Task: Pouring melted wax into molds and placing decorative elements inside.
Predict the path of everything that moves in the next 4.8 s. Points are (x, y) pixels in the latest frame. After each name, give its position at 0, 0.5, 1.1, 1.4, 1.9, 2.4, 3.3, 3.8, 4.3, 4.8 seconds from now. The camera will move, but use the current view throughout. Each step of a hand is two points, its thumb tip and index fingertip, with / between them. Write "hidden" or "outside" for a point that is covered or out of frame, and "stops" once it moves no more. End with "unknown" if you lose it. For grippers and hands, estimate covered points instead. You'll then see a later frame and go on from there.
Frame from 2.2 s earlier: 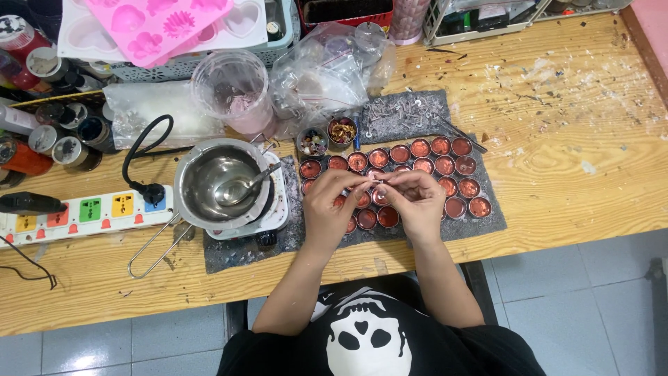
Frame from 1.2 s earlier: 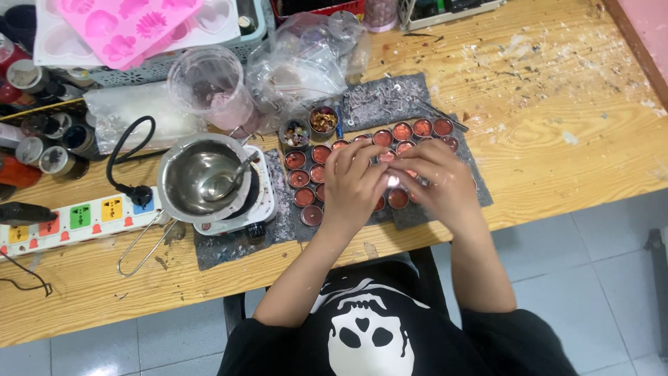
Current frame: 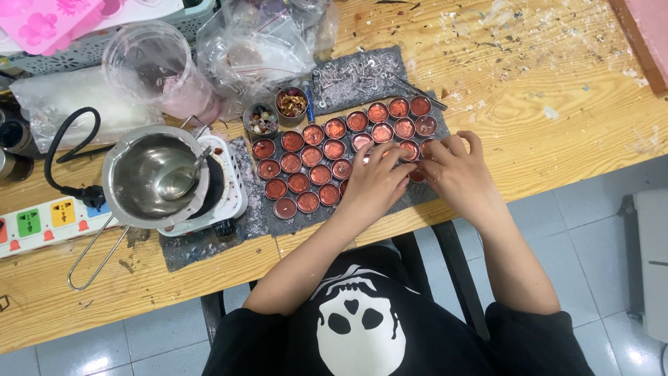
left hand: (405, 184)/(412, 166) (404, 183)/(410, 166) (404, 182)/(409, 163) (403, 180)/(409, 160) (393, 174)/(395, 158) (405, 175)/(408, 156) (408, 176)/(409, 157) (362, 129)/(356, 115) (369, 103)/(375, 92) (370, 108)/(377, 90)
right hand: (424, 177)/(424, 167) (428, 173)/(425, 165) (424, 173)/(422, 164) (427, 170)/(423, 158) (437, 172)/(427, 166) (439, 174)/(430, 164) (429, 175)/(432, 166) (426, 107)/(428, 100) (401, 66)/(401, 67) (403, 68)/(405, 62)

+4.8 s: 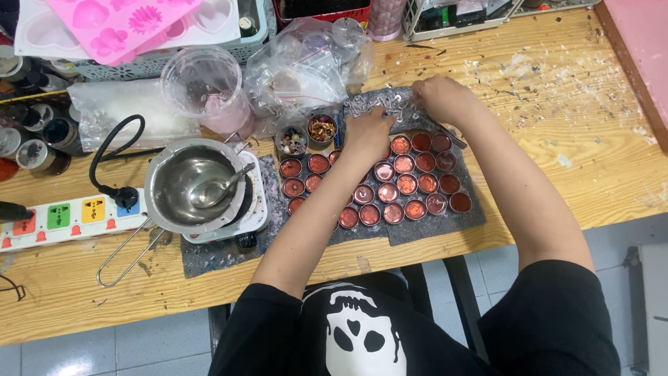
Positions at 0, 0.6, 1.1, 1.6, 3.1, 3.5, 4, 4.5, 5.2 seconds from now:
small silver letter decoration: hidden (426, 99) (400, 103) (363, 190) (349, 215) (351, 210) (394, 194) stops
left hand: (383, 138)/(392, 122) (390, 137)/(398, 104) (403, 127)/(389, 78) (357, 204)/(355, 190) (344, 233)/(338, 216) (338, 237)/(333, 199) (366, 221)/(369, 203) (375, 215)/(379, 196) (375, 213)/(378, 191)
right hand: (418, 104)/(421, 98) (431, 96)/(428, 93) (403, 108)/(405, 100) (367, 202)/(368, 190) (347, 225)/(347, 215) (351, 224)/(351, 215) (395, 204)/(395, 197) (390, 202)/(390, 196) (386, 200)/(386, 192)

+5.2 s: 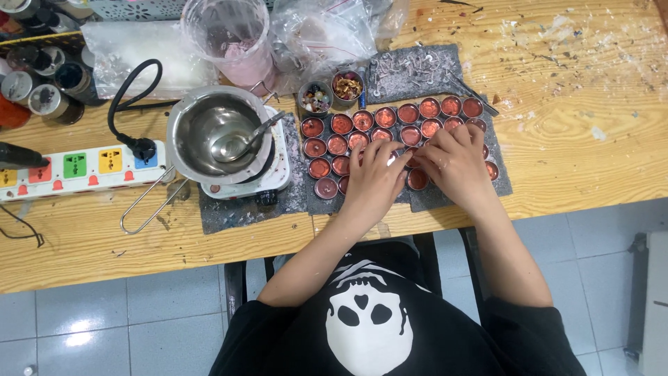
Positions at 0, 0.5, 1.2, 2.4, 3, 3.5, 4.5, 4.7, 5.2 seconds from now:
small silver letter decoration: hidden hidden hidden (371, 163) (375, 167) (360, 162) (340, 160) stops
left hand: (404, 176)/(408, 153) (395, 164)/(395, 136) (398, 104)/(396, 103) (376, 172)/(371, 153) (377, 173)/(375, 156) (355, 193)/(343, 162) (357, 199)/(337, 171) (356, 199)/(336, 169) (397, 154)/(392, 129)
right hand: (416, 163)/(418, 154) (443, 101)/(446, 93) (407, 70)/(410, 65) (386, 168)/(383, 157) (389, 174)/(386, 162) (370, 167)/(371, 159) (347, 163)/(346, 155) (358, 147)/(357, 134) (422, 87)/(416, 75)

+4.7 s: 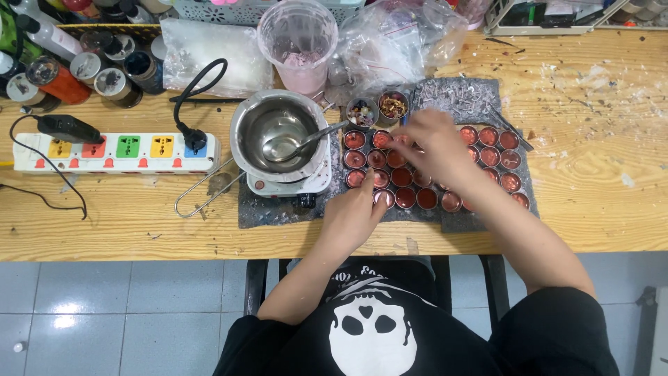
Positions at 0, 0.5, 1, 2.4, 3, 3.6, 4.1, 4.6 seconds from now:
small silver letter decoration: hidden hidden hidden (397, 176) (399, 194) (415, 203) (426, 193) (425, 195)
left hand: (385, 198)/(367, 168) (429, 159)/(426, 136) (441, 137)/(433, 128) (387, 170)/(403, 159) (391, 183)/(400, 183) (409, 199)/(415, 198) (422, 200)/(425, 190) (419, 200)/(423, 189)
right hand: (393, 148)/(394, 136) (457, 100)/(453, 88) (443, 94)/(442, 92) (406, 185)/(408, 179) (405, 199)/(407, 194) (418, 211)/(420, 208) (428, 198)/(433, 187) (430, 199)/(433, 191)

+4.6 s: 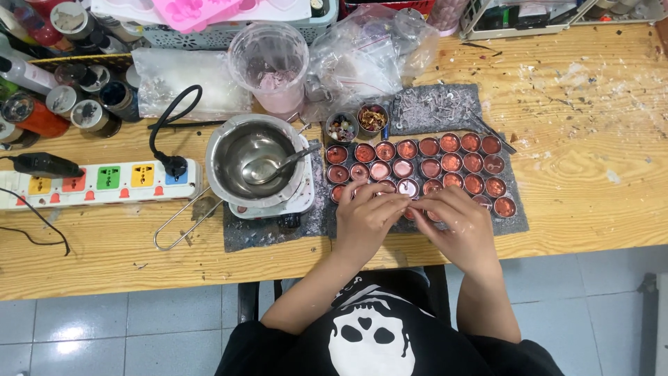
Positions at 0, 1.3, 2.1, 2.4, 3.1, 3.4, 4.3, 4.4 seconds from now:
small silver letter decoration: (408, 206) (398, 189) (368, 204) (363, 205) (368, 205) hidden hidden hidden
left hand: (404, 210)/(406, 199) (395, 204)/(393, 183) (360, 214)/(365, 198) (356, 219)/(359, 204) (362, 212)/(365, 197) (389, 186)/(388, 172) (423, 132)/(413, 130) (425, 134)/(413, 135)
right hand: (413, 209)/(416, 202) (411, 195)/(411, 185) (382, 218)/(376, 205) (377, 215)/(370, 203) (404, 181)/(397, 171) (446, 113)/(446, 101) (406, 104)/(407, 98) (406, 97)/(405, 90)

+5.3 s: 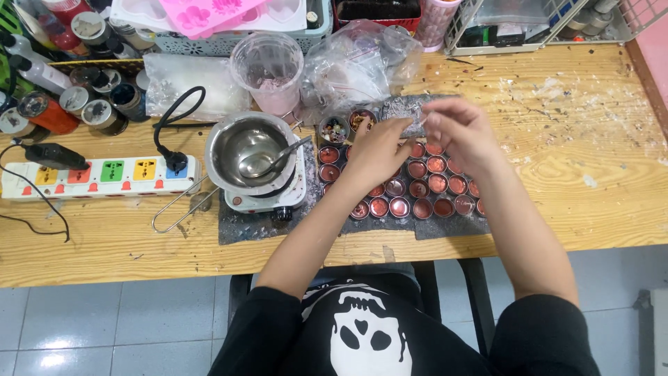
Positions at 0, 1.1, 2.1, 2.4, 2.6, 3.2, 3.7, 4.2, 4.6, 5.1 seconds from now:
small silver letter decoration: (423, 119) (390, 185) (370, 173) (367, 170) (367, 169) hidden hidden (371, 166) stops
left hand: (411, 143)/(410, 119) (386, 193)/(383, 184) (359, 196)/(363, 178) (361, 194)/(361, 173) (360, 193)/(359, 171) (376, 183)/(374, 167) (417, 141)/(412, 136) (422, 140)/(417, 143) stops
right hand: (435, 121)/(429, 107) (395, 194)/(394, 187) (376, 176)/(376, 169) (373, 173)/(374, 167) (373, 171)/(374, 166) (423, 120)/(425, 111) (408, 105)/(397, 101) (400, 102)/(400, 98) (400, 108)/(398, 99) (400, 99)/(401, 92)

